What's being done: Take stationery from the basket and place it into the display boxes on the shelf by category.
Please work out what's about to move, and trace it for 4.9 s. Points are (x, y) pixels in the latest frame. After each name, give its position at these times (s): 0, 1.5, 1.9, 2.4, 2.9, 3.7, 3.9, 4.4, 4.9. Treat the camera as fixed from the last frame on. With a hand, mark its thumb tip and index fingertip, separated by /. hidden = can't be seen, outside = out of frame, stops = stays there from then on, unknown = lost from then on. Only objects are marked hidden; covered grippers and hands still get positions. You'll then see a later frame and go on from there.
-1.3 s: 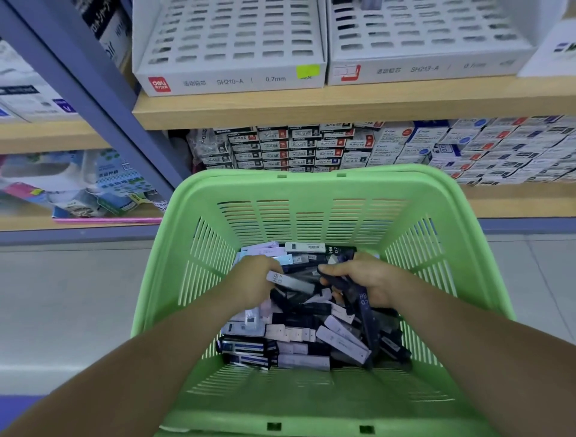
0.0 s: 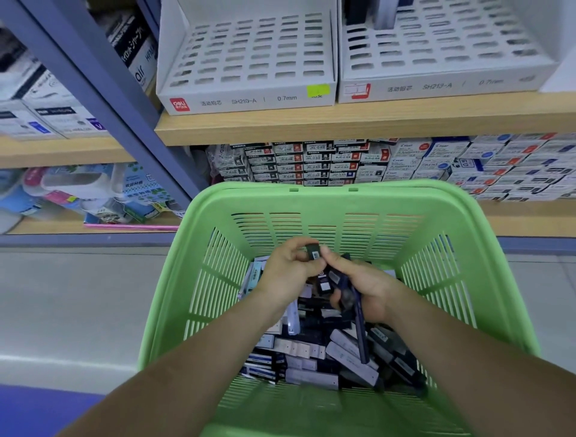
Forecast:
blue HB 0.7 lead case: hidden (223, 88) outside outside outside outside outside stops
light blue lead case: (292, 317) (261, 188) (322, 90) outside outside outside outside outside outside
black, white and blue striped lead case: hidden (295, 183) (358, 75) outside outside outside outside outside outside
left hand: (325, 260)/(319, 241) (237, 72)/(237, 84) outside outside outside outside outside outside outside
right hand: (315, 248)/(314, 271) (257, 194)/(269, 178) (308, 99)/(323, 91) outside outside outside outside outside outside

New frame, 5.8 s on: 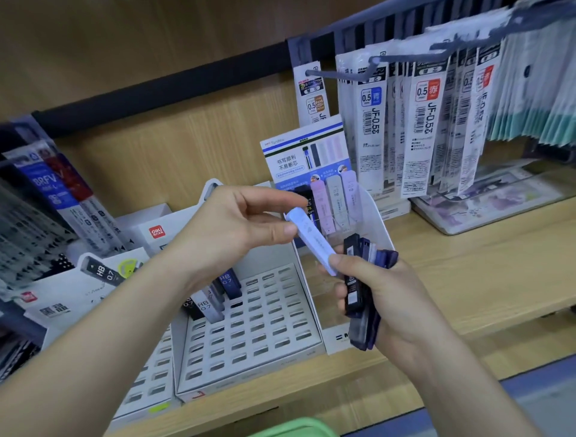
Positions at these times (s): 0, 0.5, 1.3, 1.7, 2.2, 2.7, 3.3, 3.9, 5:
light blue lead case: (313, 241) (304, 245) hidden hidden (305, 253) stops
black, white and blue striped lead case: (354, 275) (369, 263) (346, 259) (338, 274) (322, 238) (316, 281) (306, 211) (311, 215) (311, 216)
dark navy lead case: hidden hidden hidden hidden hidden hidden (371, 258) (370, 255) (327, 244)
translucent grey HB 0.7 lead case: hidden hidden hidden hidden hidden hidden (369, 290) (370, 291) (372, 275)
left hand: (300, 234)/(308, 205) (288, 233)/(317, 226) (338, 241)/(339, 222) (308, 257)/(315, 235) (293, 235)/(293, 234) (321, 248)/(330, 232) (306, 192)/(311, 181) (309, 197)/(316, 187) (305, 221)/(312, 208)
right hand: (325, 259)/(325, 252) (356, 228)/(352, 239) (341, 240)/(316, 240) (329, 251)/(304, 258) (338, 245)/(328, 241) (315, 262)/(317, 254) (364, 234)/(345, 226) (366, 224)/(340, 225) (332, 253)/(332, 240)

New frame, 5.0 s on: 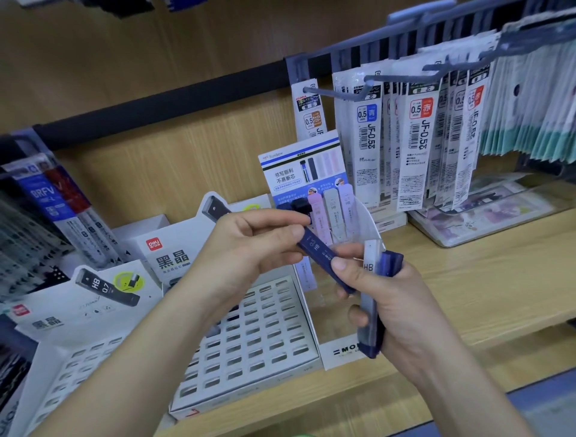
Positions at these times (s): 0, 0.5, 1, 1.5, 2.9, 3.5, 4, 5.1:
dark navy lead case: (324, 258) (277, 226) (288, 221) stops
translucent grey HB 0.7 lead case: (369, 290) (365, 275) (367, 264) (356, 267) (189, 318) (205, 318) hidden (208, 322)
blue HB 0.7 lead case: (387, 293) (372, 296) (377, 296) (372, 296) (269, 330) (269, 337) (228, 368) (216, 301)
blue HB 0.7 lead case: hidden hidden hidden hidden (310, 352) (308, 356) (291, 377) (286, 348)
left hand: (302, 236)/(309, 222) (258, 217)/(263, 200) (286, 204)/(291, 192) (292, 209)/(293, 199) (169, 304)/(176, 293) (187, 309)/(190, 302) (198, 344)/(209, 312) (210, 282)/(217, 270)
right hand: (329, 268)/(329, 254) (351, 261)/(339, 244) (361, 243)/(334, 236) (350, 247)/(325, 248) (248, 301)/(231, 306) (252, 325)/(237, 322) (208, 353)/(199, 371) (266, 344)/(239, 329)

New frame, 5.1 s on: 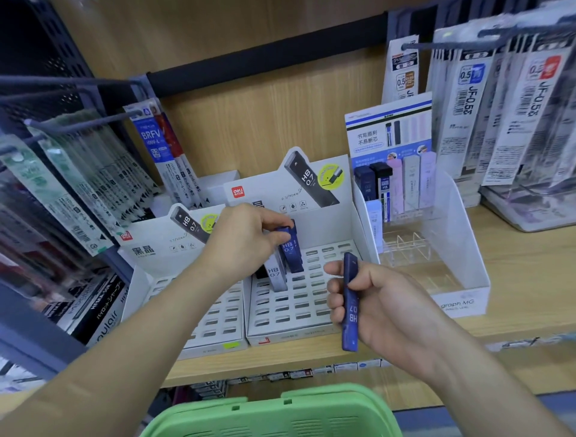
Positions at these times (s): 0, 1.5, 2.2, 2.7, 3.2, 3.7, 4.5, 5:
blue HB 0.7 lead case: (350, 302) (292, 257) (297, 254) stops
translucent grey HB 0.7 lead case: hidden hidden hidden hidden hidden hidden (275, 434) (259, 335)
lilac lead case: hidden hidden hidden hidden hidden hidden outside (224, 373)
bunch of blue and lilac lead cases: hidden hidden hidden hidden hidden hidden outside (250, 401)
left hand: (287, 232)/(293, 222) (289, 241)/(291, 231) (237, 346)/(250, 343) outside outside outside outside (237, 382)/(232, 378)
right hand: (343, 290)/(319, 273) (313, 313)/(306, 285) (293, 349)/(286, 344) outside outside outside outside (191, 392)/(213, 379)

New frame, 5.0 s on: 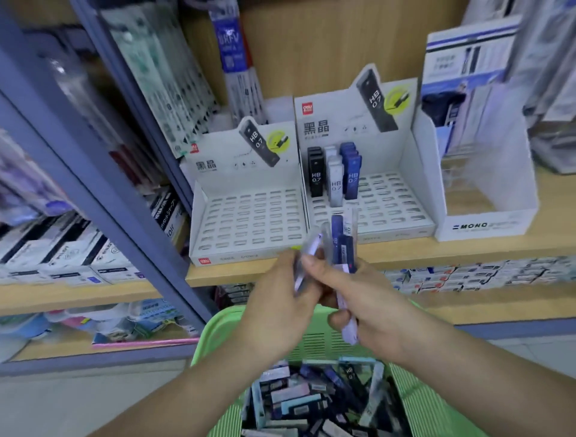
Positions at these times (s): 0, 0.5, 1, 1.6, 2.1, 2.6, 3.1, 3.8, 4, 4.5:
translucent grey HB 0.7 lead case: hidden hidden (332, 233) (325, 251) (339, 180) (343, 188) (347, 184) (355, 176) (355, 176) hidden
translucent grey HB 0.7 lead case: (351, 225) (394, 232) (376, 202) (399, 184) (468, 160) (450, 162) (400, 175) (338, 177) (339, 196) (344, 197)
translucent grey HB 0.7 lead case: hidden (364, 273) (382, 270) (381, 243) (429, 209) (416, 215) (401, 241) (430, 212) (424, 212) (421, 212)
lilac lead case: (308, 261) (329, 269) (357, 278) (374, 261) (414, 224) (413, 237) (400, 259) (422, 230) (417, 230) (415, 230)
bunch of blue and lilac lead cases: (343, 275) (378, 253) (373, 260) (386, 242) (434, 212) (426, 219) (406, 235) (437, 219) (431, 221) (429, 221)
left hand: (320, 268)/(314, 266) (378, 311)/(376, 254) (321, 209)/(331, 233) (335, 264)/(343, 219) (330, 173)/(346, 155) (336, 178)/(341, 167) (414, 167)/(409, 161) (337, 159)/(337, 147) (337, 182)/(341, 170) (345, 188)/(348, 174)
right hand: (300, 261)/(300, 265) (339, 243)/(322, 254) (343, 254)/(299, 264) (346, 225)/(337, 235) (406, 181)/(381, 183) (388, 192)/(369, 201) (359, 229)/(358, 237) (396, 189)/(385, 207) (393, 188)/(381, 207) (391, 187)/(378, 206)

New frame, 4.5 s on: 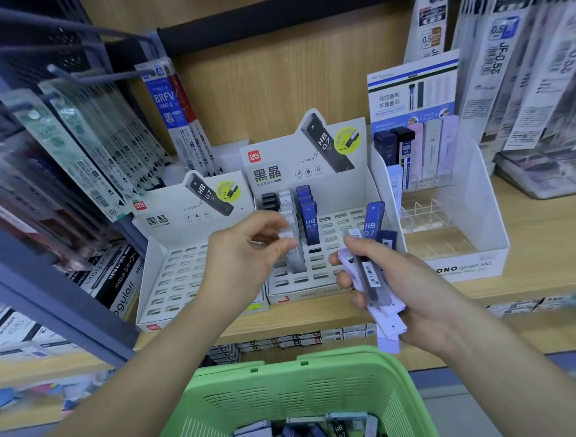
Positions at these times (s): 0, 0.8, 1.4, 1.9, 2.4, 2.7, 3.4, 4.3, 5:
translucent grey HB 0.7 lead case: (292, 251) hidden hidden hidden hidden hidden hidden (304, 245) (304, 245)
translucent grey HB 0.7 lead case: (368, 270) (324, 276) (297, 269) (291, 259) (295, 260) (302, 247) stops
lilac lead case: (367, 288) (359, 309) (347, 293) (378, 273) (370, 280) (370, 279) (354, 244) (427, 181) (461, 156)
bunch of blue and lilac lead cases: (382, 278) (357, 286) (356, 280) (387, 275) (375, 280) (379, 274) (405, 260) (481, 230) (500, 216)
left hand: (294, 240)/(292, 226) (292, 238)/(297, 238) (282, 239)/(285, 224) (279, 245)/(286, 228) (289, 245)/(294, 240) (378, 282)/(351, 272) (365, 276)/(359, 222) (411, 155)/(417, 144) (454, 136)/(451, 128)
right hand: (337, 240)/(327, 261) (314, 262)/(308, 278) (301, 288)/(319, 277) (347, 232)/(350, 256) (338, 229)/(343, 262) (343, 222)/(352, 259) (359, 235)/(358, 248) (452, 187)/(421, 203) (470, 174)/(449, 185)

